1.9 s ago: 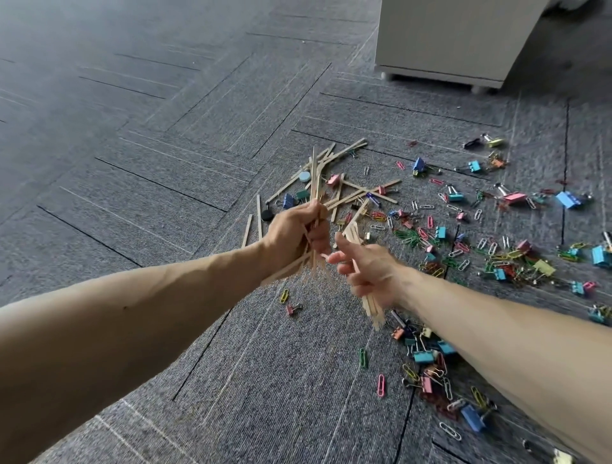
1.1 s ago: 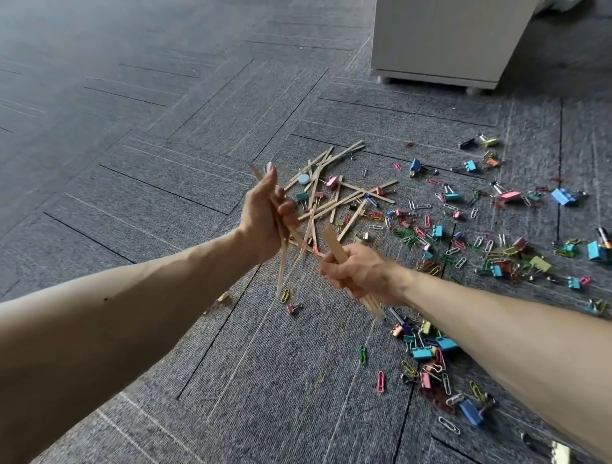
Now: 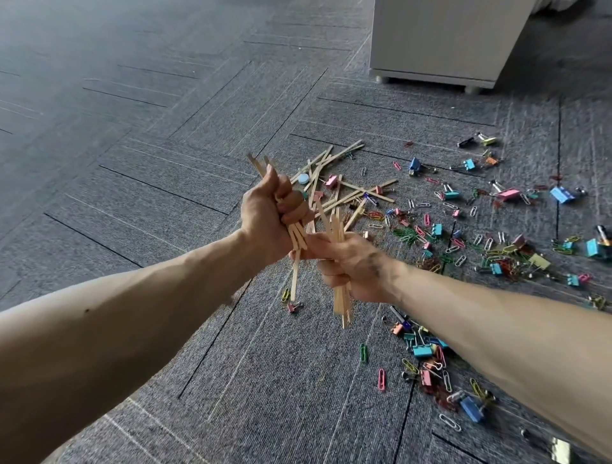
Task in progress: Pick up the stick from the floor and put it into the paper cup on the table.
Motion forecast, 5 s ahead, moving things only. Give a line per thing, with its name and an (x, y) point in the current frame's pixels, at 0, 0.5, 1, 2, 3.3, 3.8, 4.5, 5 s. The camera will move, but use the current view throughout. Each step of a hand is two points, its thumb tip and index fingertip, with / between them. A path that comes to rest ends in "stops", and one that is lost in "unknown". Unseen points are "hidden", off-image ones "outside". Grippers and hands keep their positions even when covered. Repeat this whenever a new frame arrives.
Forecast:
bundle of wooden sticks: (340, 268) (345, 272) (357, 275) (341, 222) (351, 251) (363, 245) (387, 256) (380, 257)
handful of wooden sticks: hidden hidden hidden (288, 223) (309, 240) (352, 251) hidden hidden
left hand: (275, 169)/(279, 196) (225, 222)/(226, 234) (280, 252)/(239, 247) (278, 227)/(274, 233) (312, 240)/(317, 250) (337, 228)/(335, 252) (309, 216)/(304, 219) (314, 228)/(308, 226)
right hand: (303, 240)/(301, 253) (320, 258)/(313, 264) (326, 261)/(327, 272) (351, 235)/(359, 230) (324, 221)/(324, 233) (348, 220)/(345, 234) (369, 234)/(365, 245) (359, 236)/(360, 243)

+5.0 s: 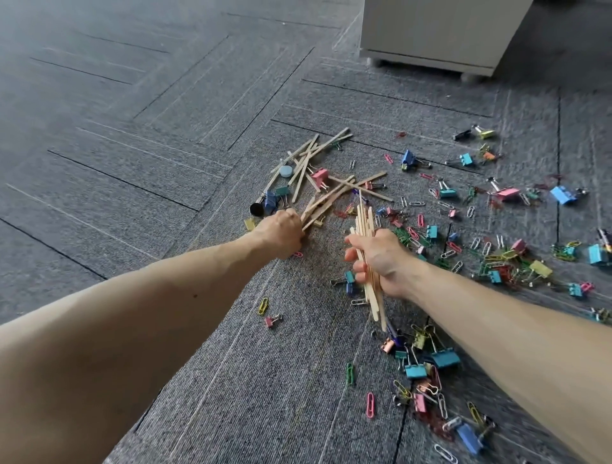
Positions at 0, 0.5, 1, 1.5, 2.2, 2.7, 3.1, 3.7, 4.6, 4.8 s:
bundle of wooden sticks: (370, 264) (373, 257) (357, 239) (356, 242) (363, 245) (380, 228) (383, 210) (337, 170) (349, 154) (329, 144)
few wooden sticks: (314, 210) (314, 215) (311, 222) (311, 226) (337, 209) hidden hidden hidden hidden hidden
left hand: (297, 228)/(289, 225) (307, 235)/(306, 247) (305, 244)/(311, 250) (307, 245)/(312, 253) (339, 228)/(341, 247) (296, 196)/(289, 221) (252, 182)/(252, 185) (242, 183)/(240, 167) stops
right hand: (347, 240)/(347, 247) (340, 226)/(349, 244) (363, 261)/(377, 248) (383, 265)/(375, 253) (336, 219)/(328, 239) (364, 204)/(354, 214) (356, 201)/(360, 204) (330, 187)/(344, 178) (328, 140)/(342, 143) (308, 139)/(329, 139)

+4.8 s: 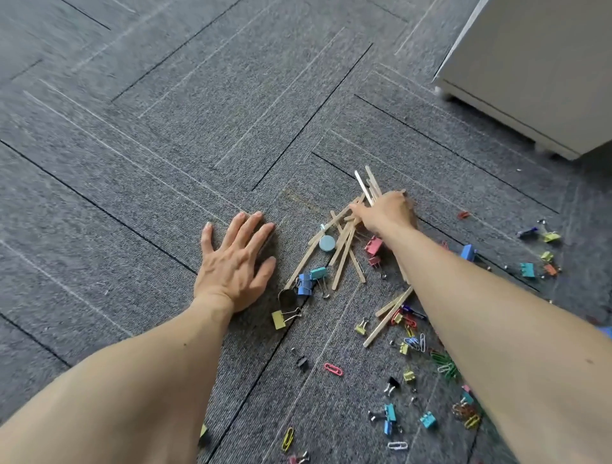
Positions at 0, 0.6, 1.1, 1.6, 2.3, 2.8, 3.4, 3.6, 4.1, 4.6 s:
bundle of wooden sticks: (382, 215) (370, 205) (347, 233) (380, 194) (376, 204) (329, 211) (322, 215) (329, 217) (315, 216) (369, 196)
right hand: (357, 202)/(382, 207) (359, 204)/(373, 211) (334, 216)/(344, 209) (365, 178)/(364, 190) (360, 192)/(358, 195) (316, 229)/(335, 221) (321, 219)/(330, 222) (323, 221)/(333, 219) (310, 229)/(322, 222) (353, 184)/(353, 198)

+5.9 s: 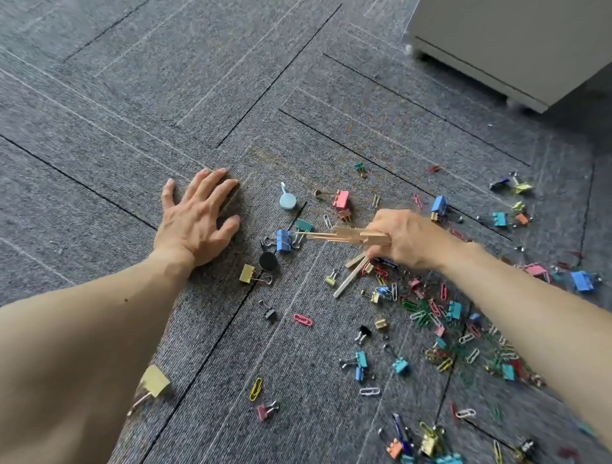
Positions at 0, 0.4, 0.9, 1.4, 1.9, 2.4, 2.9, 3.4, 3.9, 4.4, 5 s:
bundle of wooden sticks: (361, 236) (354, 242) (372, 248) (447, 266) (558, 326) hidden hidden hidden hidden hidden hidden
left hand: (237, 214)/(232, 180) (238, 215)/(232, 180) (238, 214)/(232, 180) (239, 214)/(231, 181) (479, 182)/(454, 194) unknown
right hand: (364, 251)/(370, 247) (361, 258)/(368, 249) (383, 257)/(382, 258) (416, 268)/(409, 268) (519, 313)/(506, 318) unknown

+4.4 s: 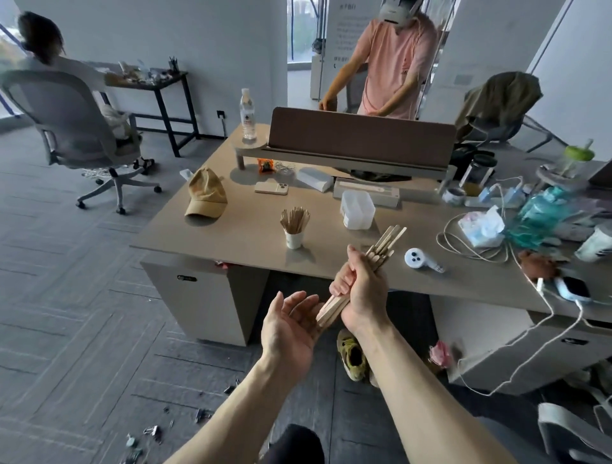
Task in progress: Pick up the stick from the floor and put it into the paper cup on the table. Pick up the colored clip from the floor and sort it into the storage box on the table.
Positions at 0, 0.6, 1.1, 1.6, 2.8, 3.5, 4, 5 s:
bundle of wooden sticks: (360, 277) (326, 190) (312, 183) (312, 185) (302, 184) (300, 201) (286, 202) (275, 205)
white paper cup: (294, 238) (294, 238) (299, 234) (304, 223) (302, 223) (301, 221) (288, 220) (279, 219)
translucent storage box: (357, 209) (357, 209) (357, 209) (357, 209) (357, 209) (357, 209) (342, 217) (313, 222)
left hand: (282, 292)/(307, 295) (275, 238)/(279, 243) (290, 226)/(289, 231) (295, 222)/(298, 226) (292, 226)/(294, 232) (291, 226)/(293, 231) (278, 227)/(280, 233) (235, 306)/(238, 310)
right hand: (346, 248)/(356, 275) (321, 186)/(324, 195) (310, 187)/(308, 195) (308, 187)/(311, 197) (302, 196)/(300, 185) (328, 198)/(326, 191) (330, 223)/(329, 224) (285, 271)/(285, 274)

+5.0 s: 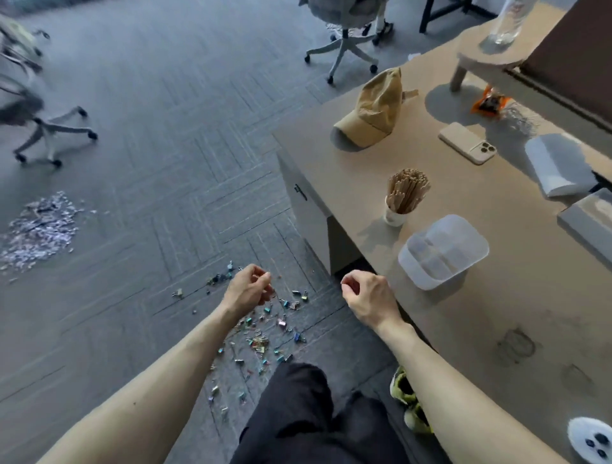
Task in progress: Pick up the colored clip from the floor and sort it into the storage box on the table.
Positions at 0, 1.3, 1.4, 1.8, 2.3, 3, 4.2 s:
left hand: (268, 275)/(268, 281) (127, 392)/(125, 394) (140, 395)/(138, 397) (180, 412)/(188, 408) (213, 405)/(212, 407) (235, 399)/(248, 390) (214, 343)/(213, 326)
right hand: (345, 284)/(345, 285) (182, 429)/(179, 430) (189, 427)/(186, 428) (213, 423)/(213, 422) (218, 415)/(217, 414) (266, 386)/(275, 377) (249, 340)/(260, 325)

